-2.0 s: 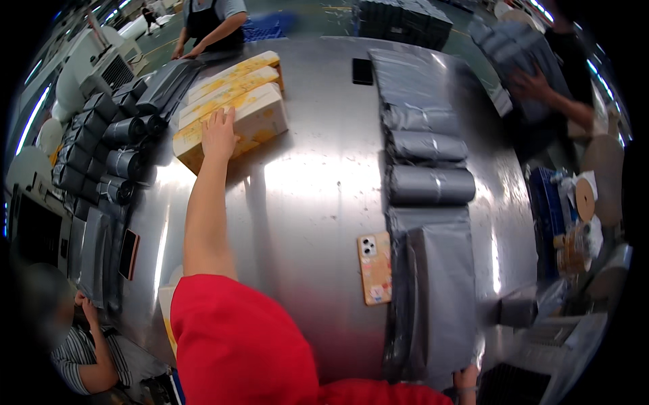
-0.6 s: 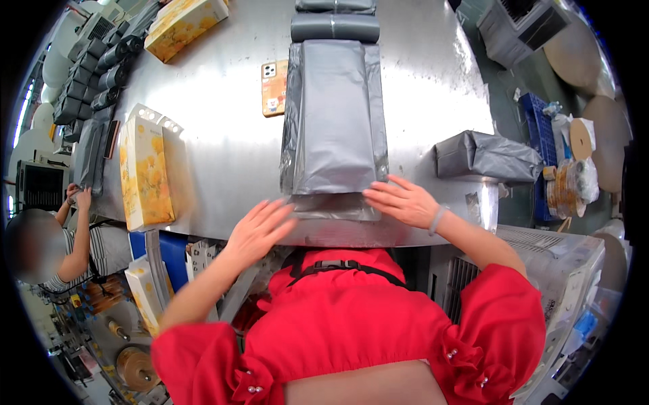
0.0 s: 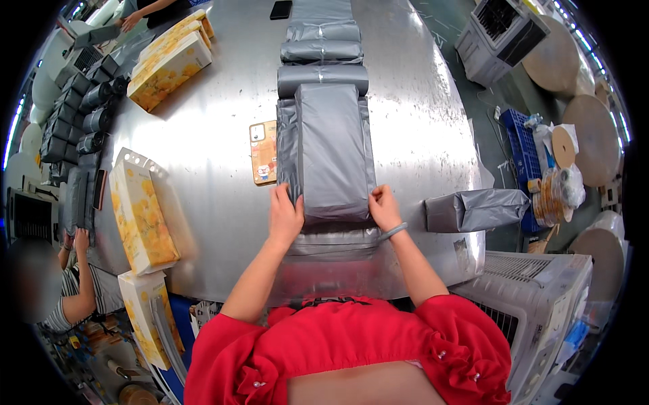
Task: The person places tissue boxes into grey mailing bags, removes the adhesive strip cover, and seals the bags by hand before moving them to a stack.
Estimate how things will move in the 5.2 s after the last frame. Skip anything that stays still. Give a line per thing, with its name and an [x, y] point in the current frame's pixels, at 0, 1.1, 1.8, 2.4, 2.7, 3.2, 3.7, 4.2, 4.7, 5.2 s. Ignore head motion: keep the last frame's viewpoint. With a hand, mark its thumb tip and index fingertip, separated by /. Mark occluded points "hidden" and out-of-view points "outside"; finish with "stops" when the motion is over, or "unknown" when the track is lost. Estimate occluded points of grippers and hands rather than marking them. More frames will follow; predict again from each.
grey mailing bag: [332, 152] [456, 136] [466, 147] [466, 147] [466, 147] [466, 147] [466, 147] [466, 147] [466, 147] hidden
yellow floral tissue box: [142, 215] [158, 186] [345, 270] [330, 270] hidden hidden hidden hidden hidden hidden
grey mailing bag: hidden [321, 182] [326, 163] [328, 160] [327, 233] [324, 183] [326, 188] [326, 152] [395, 167] [437, 106]
yellow floral tissue box: hidden hidden hidden hidden hidden hidden [151, 311] [151, 311] [151, 311] [148, 250]
left hand: [297, 195]/[292, 187] [188, 217]/[171, 200] [298, 240]/[297, 224] [299, 219]/[292, 216] [298, 299]/[294, 294] [369, 269]/[367, 260] [273, 299]/[281, 287] [294, 202]/[292, 205] [366, 233]/[360, 208] [151, 259]/[134, 224]
right hand: [368, 188]/[371, 191] [468, 166]/[476, 143] [373, 203]/[367, 196] [365, 217]/[369, 214] [364, 297]/[365, 292] [374, 269]/[370, 268] [387, 267]/[372, 259] [362, 192]/[366, 203] [425, 202]/[417, 194] [451, 144]/[458, 117]

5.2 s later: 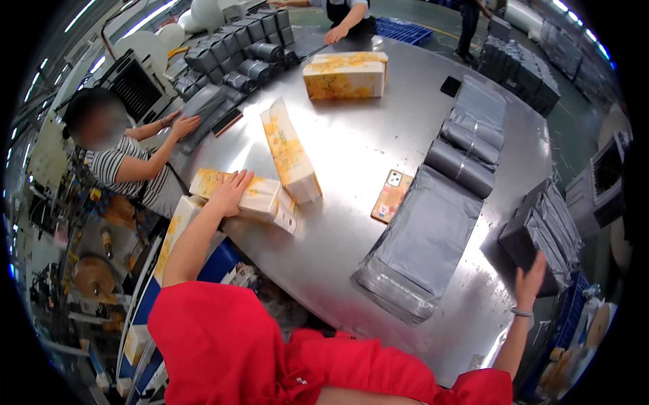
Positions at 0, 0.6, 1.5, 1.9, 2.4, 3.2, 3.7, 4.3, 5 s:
grey mailing bag: [530, 239] [531, 258] stops
yellow floral tissue box: [245, 197] [333, 99] [342, 98] stops
yellow floral tissue box: hidden hidden [203, 237] [248, 204] [391, 330] [388, 306] [377, 313] [379, 314] hidden
grey mailing bag: [421, 241] [421, 241] [421, 241] [421, 241] [434, 235] [436, 211] [430, 204] [425, 223] [424, 245]
left hand: [244, 205]/[254, 171] [339, 111]/[351, 85] [201, 226]/[193, 197] [256, 208]/[258, 169] [382, 265]/[387, 257] [388, 247]/[386, 244] [382, 243]/[380, 241] [374, 264]/[374, 259] [400, 332]/[404, 323]
right hand: [523, 276]/[541, 256] outside [458, 332]/[467, 318] [446, 357]/[455, 347] [444, 287]/[443, 279] [435, 269]/[443, 262] [434, 259]/[443, 252] [424, 287]/[426, 286] [410, 332]/[409, 329]

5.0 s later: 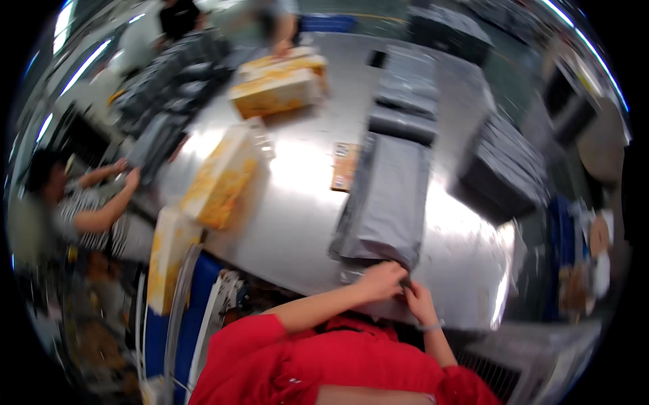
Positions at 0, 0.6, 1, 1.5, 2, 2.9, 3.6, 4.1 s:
grey mailing bag: [390, 200] [402, 199] [394, 202] [384, 213] [384, 213] [399, 190] [507, 194] [512, 168]
yellow floral tissue box: [223, 175] [223, 175] [223, 175] [223, 175] [223, 175] [223, 175] [223, 175] [357, 185]
left hand: [397, 289]/[398, 280] [418, 271]/[416, 262] [414, 275]/[410, 273] [313, 379]/[308, 374] [294, 290]/[295, 277] [358, 211]/[352, 202] [308, 178]/[299, 149] [328, 213]/[322, 189]
right hand: [406, 289]/[404, 287] [407, 266]/[403, 258] [395, 264]/[393, 255] [378, 264]/[379, 255] [425, 277]/[420, 269] [418, 225]/[422, 232] [532, 204]/[532, 177] [442, 175]/[445, 162]

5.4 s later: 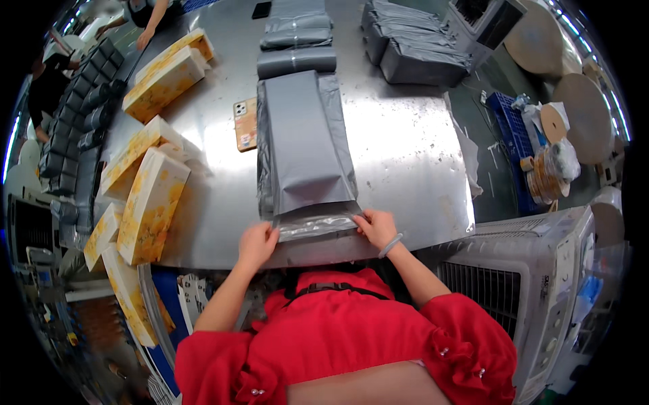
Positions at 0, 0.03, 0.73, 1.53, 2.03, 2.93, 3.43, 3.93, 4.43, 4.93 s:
grey mailing bag: [304, 144] [306, 144] [304, 149] [308, 118] [421, 82] [425, 76] stops
yellow floral tissue box: [154, 206] [154, 206] [154, 206] [154, 206] [154, 206] [333, 235] [323, 248] [316, 243] [319, 246] hidden
grey mailing bag: hidden hidden hidden hidden [298, 134] [298, 124] [294, 132] [290, 119] [301, 131] [305, 155]
left hand: [281, 231]/[270, 237] [286, 234]/[274, 240] [260, 320]/[261, 312] [284, 153]/[276, 141] [230, 179]/[208, 150] [283, 198]/[287, 179] [273, 191]/[272, 191] [270, 168]/[269, 166] [279, 186]/[277, 183] [282, 236]/[273, 241]
right hand: [357, 217]/[362, 222] [357, 218]/[361, 223] [379, 219]/[365, 203] [340, 138]/[346, 136] [461, 89]/[448, 66] [356, 172]/[349, 172] [350, 183]/[350, 176] [320, 169]/[336, 148] [343, 176]/[344, 169] [355, 221]/[357, 222]

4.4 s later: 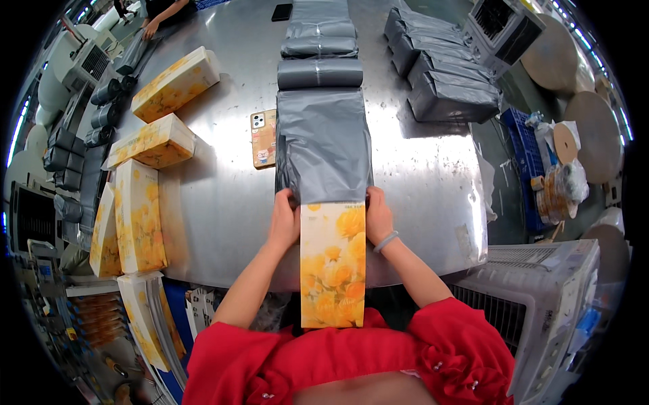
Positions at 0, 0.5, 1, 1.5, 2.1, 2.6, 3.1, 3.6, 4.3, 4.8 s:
grey mailing bag: [324, 150] [327, 176] [324, 174] [322, 161] [338, 129] [435, 106] [428, 80] stops
yellow floral tissue box: [140, 216] [140, 216] [140, 216] [140, 216] [140, 216] [140, 216] [206, 163] [336, 263] hidden hidden
grey mailing bag: hidden hidden hidden hidden hidden [322, 152] [322, 152] [323, 144] [323, 228] [319, 170]
left hand: [298, 207]/[297, 204] [299, 258]/[288, 262] [343, 283]/[343, 278] [289, 245]/[294, 241] [313, 171]/[306, 156] [213, 204]/[190, 189] [188, 164]/[170, 153] [297, 201]/[298, 194] [300, 285]/[295, 278] [367, 252]/[362, 247]
right hand: [365, 201]/[367, 194] [373, 247]/[375, 247] [374, 259]/[367, 249] [376, 228]/[373, 227] [372, 156]/[365, 151] [472, 112]/[467, 85] [354, 131]/[357, 113] [365, 199]/[365, 188] [366, 282]/[367, 278] [369, 252]/[366, 247]

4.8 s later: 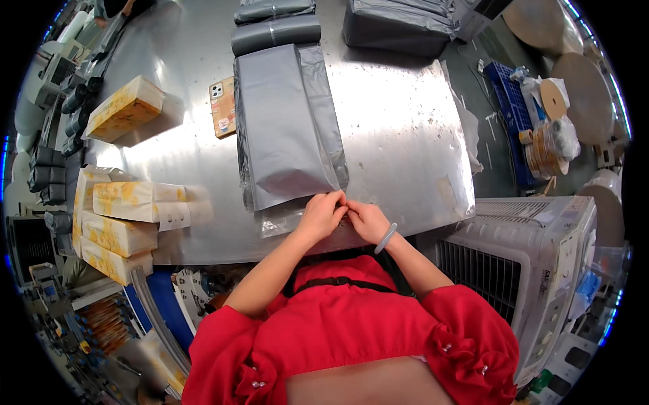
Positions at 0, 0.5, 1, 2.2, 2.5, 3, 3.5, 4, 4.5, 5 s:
grey mailing bag: [286, 130] [287, 126] [291, 98] [423, 53] stops
yellow floral tissue box: [140, 201] [140, 201] [140, 201] [220, 130] [314, 205] [303, 225] hidden hidden hidden hidden
grey mailing bag: hidden hidden hidden [291, 146] [291, 146] [282, 103] [295, 181] [286, 119] [283, 115] [293, 90]
left hand: [342, 211]/[336, 206] [253, 236]/[261, 224] [255, 140]/[255, 141] [198, 176]/[167, 126] [270, 220]/[267, 193] [256, 158]/[253, 153] [279, 242]/[274, 238] [339, 206]/[338, 196] [251, 225]/[257, 215] [262, 140]/[257, 140]
right hand: [346, 212]/[343, 207] [354, 202]/[335, 197] [327, 127]/[335, 133] [322, 87]/[314, 83] [350, 171]/[337, 159] [331, 150]/[332, 144] [347, 228]/[348, 226] [344, 204]/[339, 196] [348, 194]/[329, 188] [331, 128]/[337, 142]

